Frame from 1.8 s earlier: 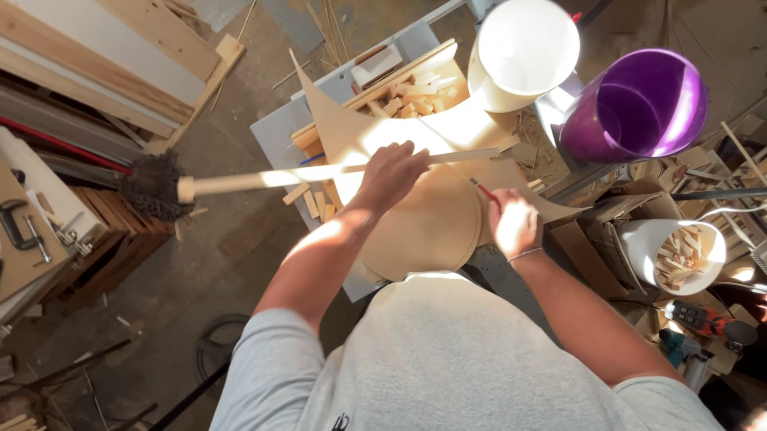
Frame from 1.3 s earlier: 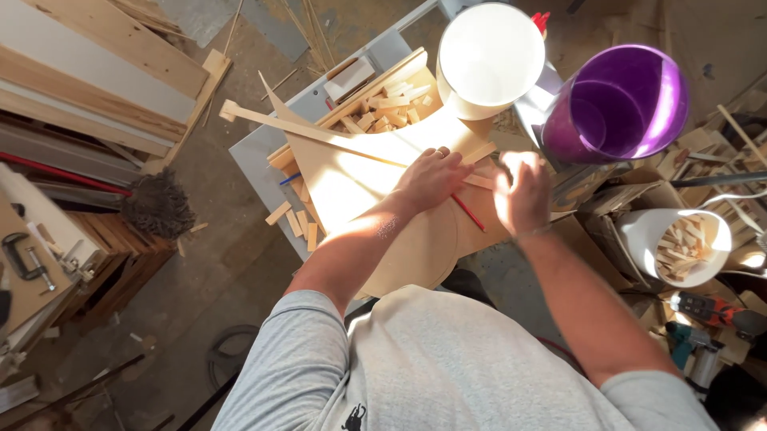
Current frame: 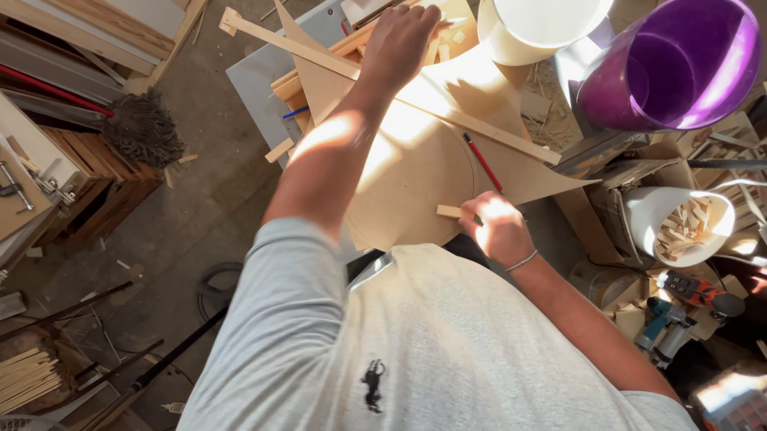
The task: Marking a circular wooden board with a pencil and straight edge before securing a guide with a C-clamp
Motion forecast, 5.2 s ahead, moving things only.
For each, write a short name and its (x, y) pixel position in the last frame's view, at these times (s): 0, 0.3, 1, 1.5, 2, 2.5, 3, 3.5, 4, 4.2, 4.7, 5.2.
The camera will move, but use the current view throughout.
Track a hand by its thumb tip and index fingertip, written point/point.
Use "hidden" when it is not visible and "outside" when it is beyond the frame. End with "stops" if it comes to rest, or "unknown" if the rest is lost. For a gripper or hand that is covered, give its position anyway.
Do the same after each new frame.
small wooden block: (453, 212) (452, 222) (387, 226) (384, 252) (389, 261) (392, 261) (388, 257) (393, 259) stops
small wooden block: hidden (415, 193) (366, 203) stops
left hand: (425, 36)/(424, 38) (409, 202)/(409, 193) (364, 222)/(363, 205) (375, 256)/(375, 248) (372, 254)/(370, 256) (374, 253)/(372, 256) (377, 254)/(376, 255) (378, 259)/(373, 254) (379, 257)/(371, 264) (381, 263)/(382, 272) (391, 256)/(393, 259) (389, 256)/(392, 260)
right hand: (462, 220)/(465, 209) (462, 223)/(463, 215) (398, 230)/(397, 223) (396, 250)/(398, 244) (403, 274)/(404, 257) (400, 271)/(401, 256) (405, 257)/(404, 245) (402, 270)/(409, 257) (399, 270)/(409, 260) (396, 273)/(409, 261) (399, 271)/(410, 261) (441, 234)/(448, 223)

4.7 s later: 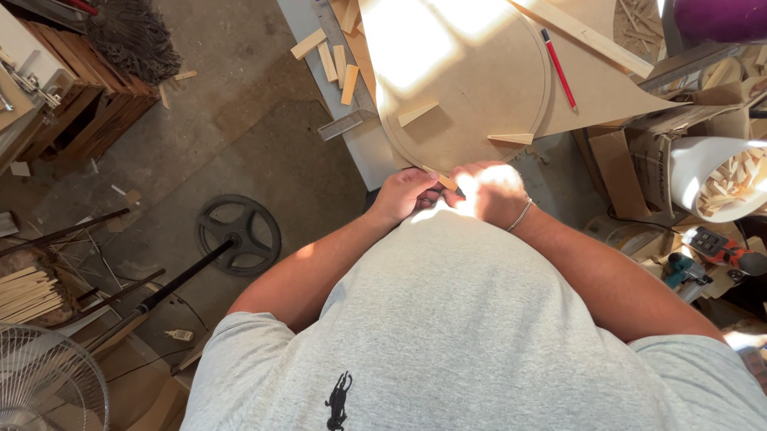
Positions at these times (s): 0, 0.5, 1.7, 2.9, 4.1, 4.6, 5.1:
small wooden block: (511, 138) (505, 139) (446, 177) (460, 180) (462, 181) (468, 153) (462, 179)
right hand: (446, 194)/(460, 183) (501, 153)/(512, 138) (460, 190)/(456, 176) (466, 200)/(460, 175) (477, 202)/(463, 173) (483, 163)/(482, 145) (478, 194)/(470, 177)

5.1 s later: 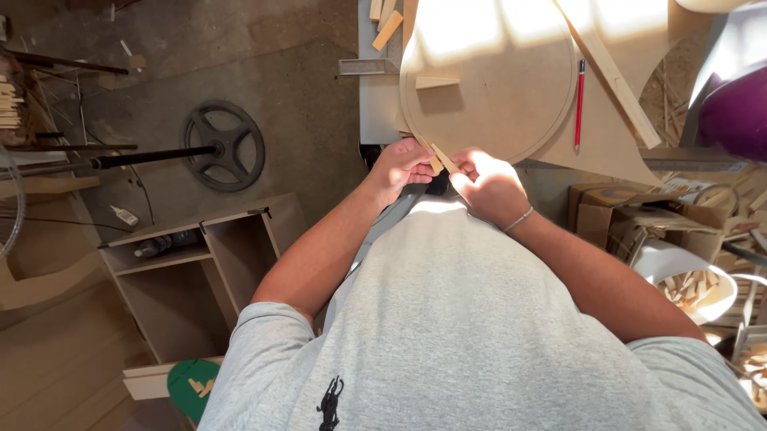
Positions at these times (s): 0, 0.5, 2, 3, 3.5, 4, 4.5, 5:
right hand: (453, 178)/(453, 161) (446, 184)/(448, 156) (447, 187)/(446, 159) (451, 188)/(448, 159) (449, 189)/(447, 161) (476, 147)/(472, 149) (480, 145)/(481, 150) (473, 146)/(466, 147)

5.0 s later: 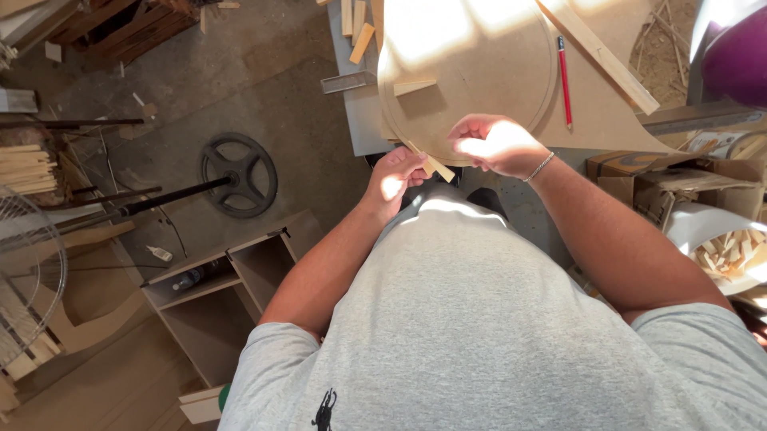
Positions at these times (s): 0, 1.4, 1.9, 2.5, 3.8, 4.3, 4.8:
small wooden block: (415, 86) (415, 86) (415, 86) (415, 86) (439, 81) (489, 131) (462, 158)
right hand: (460, 145)/(454, 146) (449, 142)/(446, 147) (448, 145)/(452, 155) (448, 147)/(443, 148) (436, 95)/(446, 84) (519, 116)/(503, 91) (463, 171)/(470, 157)

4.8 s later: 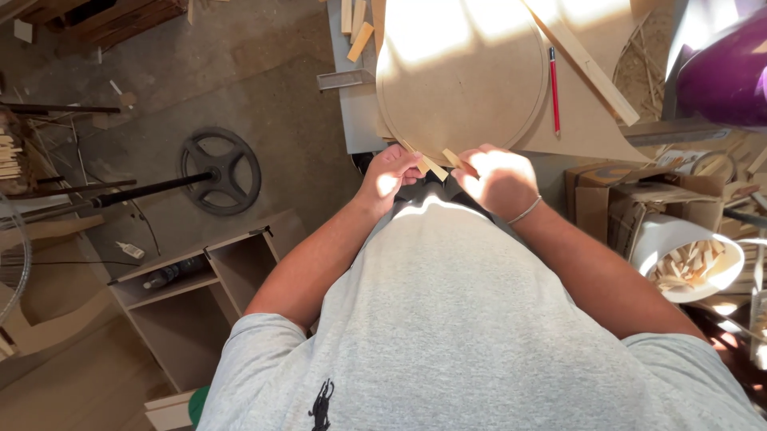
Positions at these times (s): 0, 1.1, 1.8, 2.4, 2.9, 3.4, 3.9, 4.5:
right hand: (455, 172)/(462, 158) (457, 185)/(446, 160) (461, 160)/(467, 150) (462, 170)/(460, 153) (456, 179)/(452, 161) (459, 178)/(450, 159) stops

